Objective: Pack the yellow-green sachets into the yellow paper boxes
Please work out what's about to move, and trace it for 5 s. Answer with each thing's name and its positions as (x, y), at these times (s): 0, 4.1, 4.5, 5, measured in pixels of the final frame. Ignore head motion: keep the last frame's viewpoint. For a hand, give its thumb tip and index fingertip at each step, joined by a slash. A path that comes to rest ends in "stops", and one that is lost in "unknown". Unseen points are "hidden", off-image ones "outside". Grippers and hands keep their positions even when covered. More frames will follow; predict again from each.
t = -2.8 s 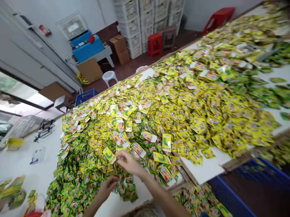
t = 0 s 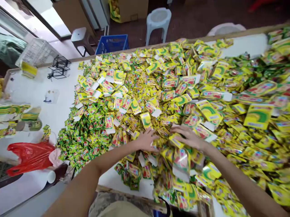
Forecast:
heap of empty yellow paper boxes: (174, 154) (139, 153) (164, 164) (164, 164)
left hand: (160, 155)/(161, 137) (120, 125)/(121, 118) (103, 142)/(106, 136) (102, 189)/(104, 188)

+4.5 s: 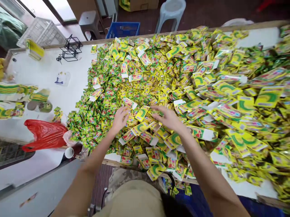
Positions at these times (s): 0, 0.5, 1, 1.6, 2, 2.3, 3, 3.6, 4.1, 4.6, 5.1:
bunch of green-yellow sachets: hidden hidden hidden hidden hidden hidden hidden (153, 183) (142, 164) (160, 182) (151, 172)
yellow paper box with open flap: (126, 160) (126, 160) (126, 160) (126, 160) (130, 161) (132, 158) (153, 134) hidden hidden hidden hidden
left hand: (128, 115)/(130, 110) (120, 164)/(120, 163) (121, 160)/(120, 162) (120, 161)/(120, 160) (125, 160)/(124, 158) (129, 162)/(129, 158) (135, 154)/(132, 146) (136, 161)/(137, 159) (123, 160)/(123, 158) (131, 160)/(131, 157) (120, 157)/(118, 153)
right hand: (152, 114)/(149, 107) (140, 189)/(136, 182) (139, 189)/(135, 182) (136, 189)/(134, 186) (133, 169)/(132, 163) (133, 162)/(135, 154) (154, 140)/(160, 133) (151, 183)/(149, 178) (143, 166)/(142, 160) (160, 186)/(161, 179) (150, 175)/(151, 169)

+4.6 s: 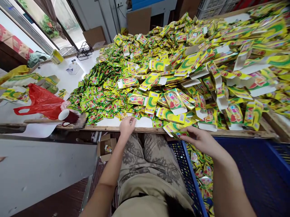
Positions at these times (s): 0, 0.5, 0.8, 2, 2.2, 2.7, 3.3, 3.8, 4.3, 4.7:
yellow paper box with watermelon print: (137, 100) (137, 100) (137, 100) (137, 100) (137, 100) (137, 100) (137, 100) (137, 100) (128, 113) (138, 135)
bunch of green-yellow sachets: (180, 134) (164, 125) (159, 129) (150, 129) (150, 126) (151, 128) (151, 130) (158, 132) (163, 127) (153, 126)
left hand: (135, 119)/(135, 119) (122, 119)/(119, 116) (124, 117)/(119, 116) (146, 127)/(146, 126) (145, 125)/(146, 123) (144, 128)/(145, 125) (149, 134)/(147, 130) (150, 133)/(148, 121) (128, 119)/(123, 110) (140, 139)/(135, 127)
right hand: (181, 136)/(181, 133) (163, 127)/(164, 125) (159, 133)/(159, 130) (151, 131)/(152, 130) (152, 130)/(153, 128) (153, 131)/(154, 129) (149, 135)/(149, 133) (155, 135)/(153, 130) (162, 128)/(167, 125) (152, 126)/(156, 124)

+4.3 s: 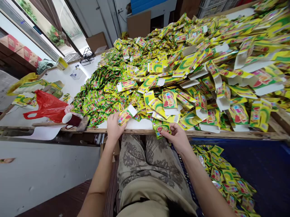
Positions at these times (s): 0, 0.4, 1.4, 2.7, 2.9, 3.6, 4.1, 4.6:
yellow paper box with watermelon print: (126, 116) (136, 135) (136, 136) (136, 139) (137, 138) (138, 139) (136, 138) (149, 142)
bunch of green-yellow sachets: (162, 129) (151, 128) (149, 129) (149, 134) (147, 132) hidden hidden hidden
left hand: (128, 121)/(123, 112) (139, 141)/(134, 129) (134, 134)/(131, 132) (132, 136)/(130, 135) (133, 135)/(132, 134) (138, 137)/(135, 133) (139, 138)/(131, 134) (152, 147)/(148, 140)
right hand: (161, 131)/(167, 127) (151, 128)/(155, 126) (151, 128)/(152, 127) (150, 132)/(153, 133) (146, 132)/(151, 134) (148, 137)/(146, 137) (152, 136)/(154, 129) (155, 133)/(154, 137)

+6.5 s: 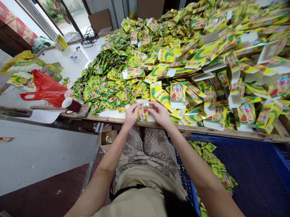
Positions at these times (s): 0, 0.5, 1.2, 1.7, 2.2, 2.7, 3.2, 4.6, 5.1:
yellow paper box with watermelon print: (143, 113) (144, 112) (144, 113) (145, 112) (143, 115) (174, 123) hidden hidden hidden
bunch of yellow sachets: hidden hidden hidden hidden hidden hidden (144, 104) (141, 111) (141, 110)
left hand: (141, 104)/(144, 102) (143, 105)/(144, 103) (146, 107)/(145, 106) (144, 109)/(144, 106) (143, 112)/(143, 111) (135, 109)/(132, 102) (140, 102)/(142, 101) (141, 113)/(138, 110) (139, 111)/(138, 111)
right hand: (147, 107)/(146, 102) (148, 105)/(148, 103) (147, 108)/(147, 108) (150, 109)/(147, 107) (149, 114)/(146, 111) (178, 120)/(174, 118) (152, 112)/(147, 111) (143, 113)/(149, 111) (143, 112)/(149, 115)

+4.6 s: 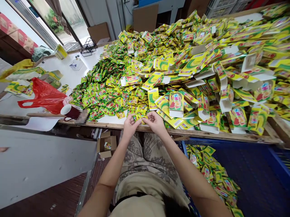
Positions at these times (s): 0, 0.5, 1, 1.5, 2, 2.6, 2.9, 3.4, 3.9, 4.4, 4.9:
yellow paper box with barcode: (153, 98) (153, 98) (153, 98) (153, 98) (137, 117) (139, 117) (136, 115) (137, 118) (138, 119) (139, 117) (140, 113)
bunch of yellow sachets: (140, 118) (140, 117) (143, 122) (154, 123) (157, 119) (152, 119) (159, 117) (152, 115) (149, 111) (148, 108) hidden
left hand: (140, 119)/(136, 117) (138, 118)/(137, 118) (144, 124)/(139, 121) (151, 101)/(145, 98) (139, 118)/(138, 114) (141, 120)/(139, 112) (134, 114)/(133, 111) (135, 116)/(135, 114) (136, 117)/(135, 114) (137, 116)/(135, 113) (147, 118)/(144, 114)
right hand: (142, 119)/(148, 118) (142, 118)/(148, 122) (140, 126)/(142, 120) (153, 122)/(156, 120) (156, 118)/(158, 116) (149, 120)/(152, 118) (155, 115)/(158, 113) (149, 116)/(152, 116) (147, 112)/(148, 105) (148, 111)/(148, 103) (144, 112)/(142, 110)

